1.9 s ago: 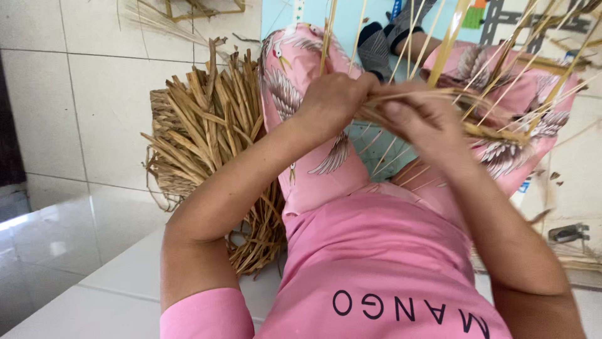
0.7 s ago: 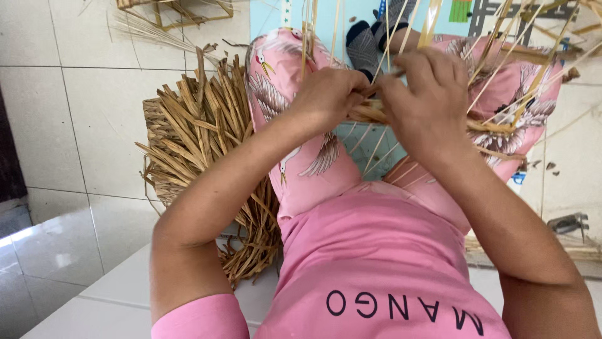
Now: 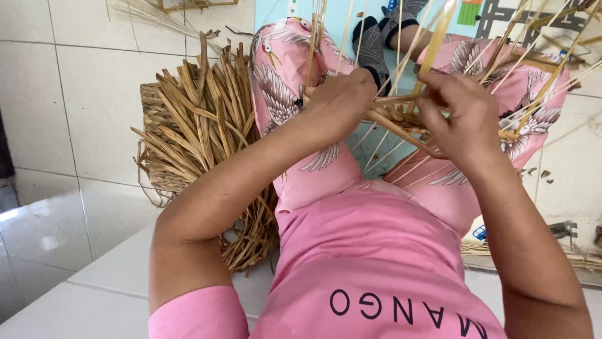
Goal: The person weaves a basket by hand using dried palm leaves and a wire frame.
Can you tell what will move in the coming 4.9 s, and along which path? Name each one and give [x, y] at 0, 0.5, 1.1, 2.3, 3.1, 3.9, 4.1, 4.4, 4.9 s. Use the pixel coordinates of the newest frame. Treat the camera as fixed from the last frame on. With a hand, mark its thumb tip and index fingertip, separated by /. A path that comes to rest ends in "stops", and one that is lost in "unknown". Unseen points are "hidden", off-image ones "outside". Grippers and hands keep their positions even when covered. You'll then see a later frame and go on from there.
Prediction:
dried leaf strip with a dark thin end: [404, 135] [385, 136] [401, 149] [401, 149] [401, 149] [504, 140] [535, 85] [505, 68] [470, 95]
left hand: [363, 105]/[369, 98] [377, 92]/[371, 91] [219, 104]/[212, 104] [226, 118]/[221, 111] [356, 114]/[354, 110] [370, 106]/[375, 92] [378, 98]/[379, 90] [373, 96]/[376, 84] [374, 82]/[372, 75]
right hand: [414, 104]/[411, 87] [410, 123]/[428, 126] [456, 135]/[475, 113] [424, 79]/[424, 72] [371, 103]/[366, 93] [399, 117]/[405, 113] [411, 97]/[415, 93] [395, 82]/[394, 75] [417, 81]/[402, 73]

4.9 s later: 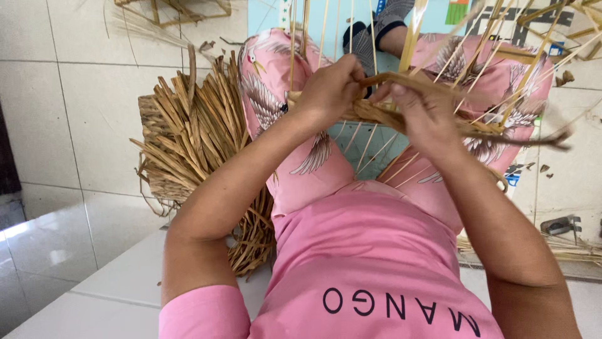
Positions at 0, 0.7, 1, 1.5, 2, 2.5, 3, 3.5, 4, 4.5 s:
dried leaf strip with a dark thin end: [442, 91] [429, 141] [427, 144] [471, 119] [419, 150] [424, 165] [423, 171] [422, 167] hidden hidden
left hand: [360, 82]/[358, 75] [372, 87]/[365, 76] [375, 91]/[379, 88] [380, 91]/[377, 84] [380, 104]/[375, 94] [387, 93]/[387, 83] [384, 95]/[378, 95] [385, 91]/[392, 80] [393, 96]/[394, 84] [393, 100]/[387, 91]
right hand: [398, 79]/[384, 72] [410, 120]/[423, 117] [416, 138]/[424, 124] [398, 122]/[400, 115] [384, 95]/[377, 85] [476, 86]/[483, 50] [417, 109]/[428, 93] [422, 127]/[432, 128] [409, 131]/[417, 127] [416, 104]/[416, 95]

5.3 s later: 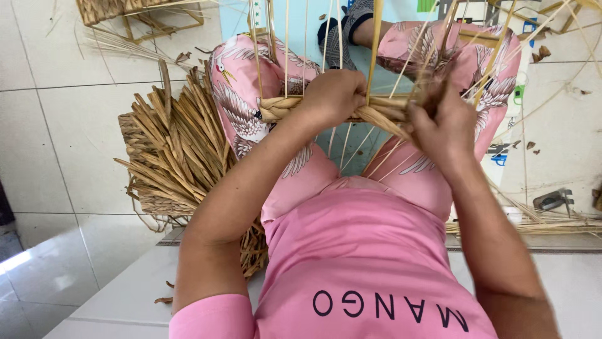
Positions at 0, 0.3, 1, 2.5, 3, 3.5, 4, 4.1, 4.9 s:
basket frame with upright sticks and braided weave: [369, 91] [373, 92] [373, 91] [365, 91] [365, 93] [364, 92] [362, 92] [360, 90] [353, 93]
left hand: [364, 102]/[361, 97] [373, 87]/[376, 81] [390, 105]/[390, 93] [391, 102]/[388, 94] [393, 96]/[396, 89] [400, 103]/[396, 98] [392, 98]/[390, 93] [397, 100]/[395, 95] [390, 98]/[385, 97]
right hand: [407, 104]/[417, 102] [431, 113]/[437, 112] [448, 106]/[456, 94] [418, 103]/[427, 99] [443, 117]/[451, 117] [453, 99]/[469, 86] [438, 94]/[421, 107] [439, 103]/[416, 117] [424, 120]/[430, 116]

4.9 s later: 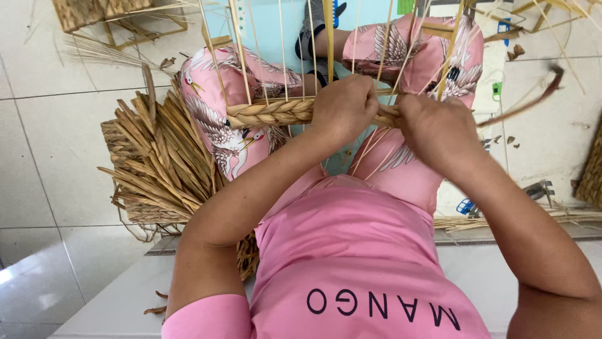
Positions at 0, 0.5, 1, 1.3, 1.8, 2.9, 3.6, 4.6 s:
left hand: [370, 98]/[366, 97] [385, 94]/[384, 90] [379, 94]/[385, 91] [381, 91]/[386, 87] [393, 105]/[394, 95] [394, 100]/[398, 89] [411, 105]/[410, 95] [413, 104]/[414, 97]
right hand: [405, 118]/[411, 114] [397, 126]/[404, 112] [382, 128]/[391, 125] [387, 125]/[394, 119] [438, 87]/[452, 76] [487, 87]/[499, 60] [411, 138]/[421, 128] [438, 109]/[422, 112]

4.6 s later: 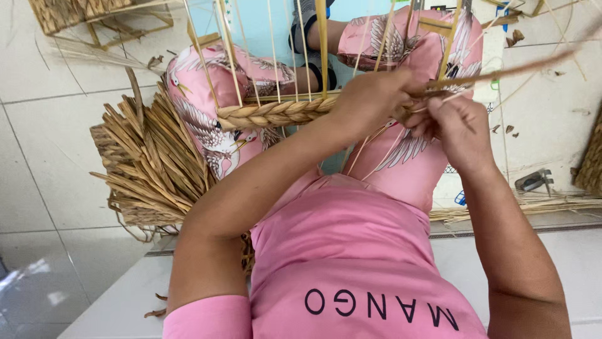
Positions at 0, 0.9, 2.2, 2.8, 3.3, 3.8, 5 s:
basket frame with upright sticks and braided weave: [325, 91] [331, 90] [344, 89] [322, 99] [310, 100] [310, 100] [326, 92]
long dried leaf strip with a curved tip: [139, 104] [139, 104] [155, 131] [88, 139] [333, 133] hidden [361, 153]
left hand: [406, 98]/[407, 91] [411, 101]/[411, 96] [182, 155]/[174, 159] [102, 132]/[111, 137] [273, 170]/[273, 154] [242, 122]/[233, 107] [389, 120]/[386, 116]
right hand: [432, 102]/[416, 106] [459, 98]/[484, 63] [443, 99]/[458, 91] [357, 130]/[360, 129] [371, 130]/[369, 99] [436, 126]/[444, 99] [402, 113]/[402, 97]

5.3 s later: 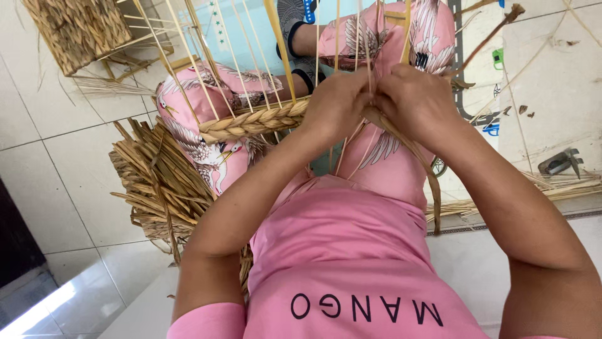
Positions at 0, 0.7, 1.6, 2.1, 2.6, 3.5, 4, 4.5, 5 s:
long dried leaf strip with a curved tip: [395, 127] [421, 115] [455, 60] [526, 85] [431, 89] [459, 58] [484, 40] [403, 36] [431, 61]
left hand: [373, 99]/[372, 93] [388, 95]/[386, 86] [386, 93]/[382, 81] [395, 81]/[391, 71] [399, 87]/[395, 85] [405, 94]/[400, 85] [400, 84]/[400, 76] [394, 81]/[395, 82] [395, 87]/[395, 85]
right hand: [377, 101]/[382, 91] [428, 73]/[435, 68] [405, 87]/[406, 89] [426, 73]/[410, 82] [417, 89]/[429, 86] [434, 82]/[454, 63] [419, 86]/[426, 80] [415, 41]/[421, 33] [437, 51]/[440, 35]

